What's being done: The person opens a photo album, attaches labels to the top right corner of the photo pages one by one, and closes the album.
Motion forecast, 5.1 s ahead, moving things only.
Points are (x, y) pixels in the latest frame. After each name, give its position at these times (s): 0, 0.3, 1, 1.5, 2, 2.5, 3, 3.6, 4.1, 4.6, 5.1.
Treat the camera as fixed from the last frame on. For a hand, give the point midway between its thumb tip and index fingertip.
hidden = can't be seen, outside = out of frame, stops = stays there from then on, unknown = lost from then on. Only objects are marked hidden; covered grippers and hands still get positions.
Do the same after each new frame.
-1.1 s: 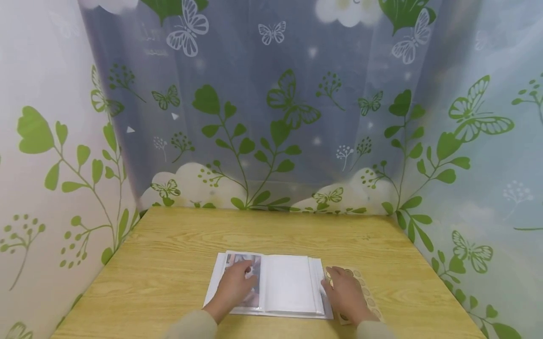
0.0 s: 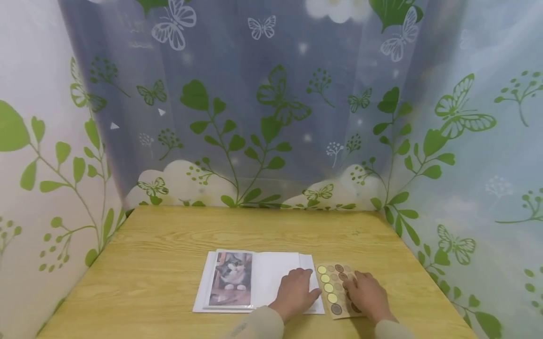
sheet of round stickers: (343, 289) (343, 289) (343, 289) (340, 287) (337, 280) (333, 273) (329, 270) stops
round gold sticker: (336, 309) (336, 309) (336, 309) (337, 307) (335, 303) (332, 297) (329, 292) stops
left hand: (312, 275) (320, 280) (322, 284) (322, 284) (320, 280) (316, 270) (316, 265) (314, 263) (319, 272) (320, 276) (320, 278)
right hand: (347, 270) (350, 274) (350, 278) (346, 275) (339, 267) (337, 261) (337, 257) stops

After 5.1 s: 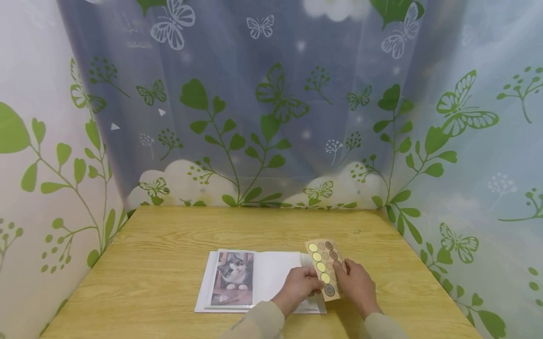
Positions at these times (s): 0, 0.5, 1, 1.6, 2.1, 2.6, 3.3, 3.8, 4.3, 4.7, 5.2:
sheet of round stickers: (327, 269) (320, 270) (317, 269) (318, 265) (318, 262) (318, 262) (318, 262) (317, 264) (318, 262) (317, 265) (320, 270)
round gold sticker: (329, 290) (324, 288) (321, 287) (319, 284) (319, 282) (319, 282) (319, 282) (321, 283) (323, 283) (328, 282) (341, 280)
left hand: (321, 277) (317, 275) (315, 273) (315, 272) (316, 272) (317, 272) (316, 273) (317, 274) (317, 272) (312, 266) (309, 267)
right hand: (339, 256) (338, 261) (324, 272) (315, 278) (315, 277) (317, 277) (317, 278) (319, 279) (321, 278) (326, 277) (337, 273)

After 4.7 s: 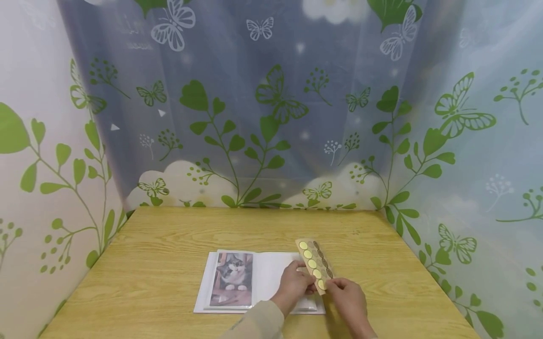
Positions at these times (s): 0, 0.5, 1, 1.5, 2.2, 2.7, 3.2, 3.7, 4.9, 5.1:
sheet of round stickers: (316, 266) (319, 270) (332, 281) (344, 293) stops
round gold sticker: (327, 282) (340, 280) (338, 272) (333, 270) (310, 267) (299, 265) (285, 261) (272, 257) (252, 252) (252, 252)
left hand: (311, 266) (308, 268) (318, 276) (311, 271) (276, 268) (253, 266) (236, 276) (235, 282) unknown
right hand: (325, 277) (336, 274) (335, 267) (331, 263) (311, 260) (299, 259) (285, 256) (272, 251) (253, 246) (253, 246)

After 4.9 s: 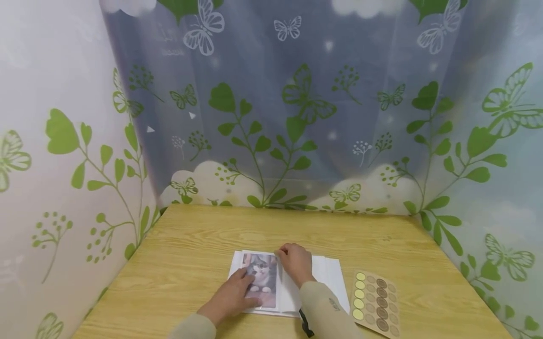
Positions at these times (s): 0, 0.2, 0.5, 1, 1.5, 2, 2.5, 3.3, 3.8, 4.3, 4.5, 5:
right hand: (277, 247) (277, 247) (274, 253) (272, 257) (272, 261) (275, 261) (270, 259) unknown

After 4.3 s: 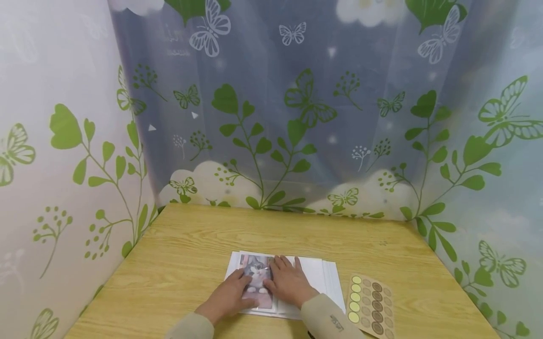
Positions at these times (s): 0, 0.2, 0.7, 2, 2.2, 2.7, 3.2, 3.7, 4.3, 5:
left hand: (256, 284) (256, 284) (256, 284) (256, 284) (256, 284) (256, 285) (256, 284) (256, 284) (256, 283) (245, 273)

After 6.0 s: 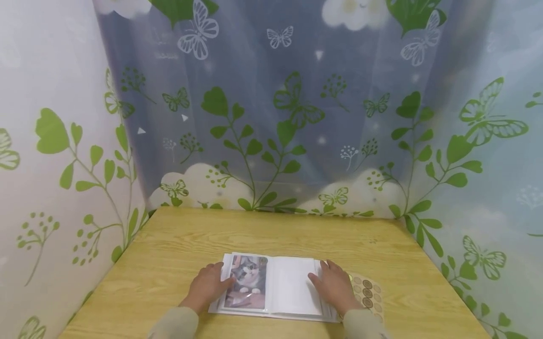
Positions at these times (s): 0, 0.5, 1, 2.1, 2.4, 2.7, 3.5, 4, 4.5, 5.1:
left hand: (230, 266) (230, 271) (230, 273) (232, 275) (232, 273) (230, 267) (230, 264) (229, 253) (244, 243) (281, 248)
right hand: (315, 262) (322, 270) (320, 272) (320, 273) (320, 274) (320, 274) (319, 272) (311, 270) (306, 270) (311, 266)

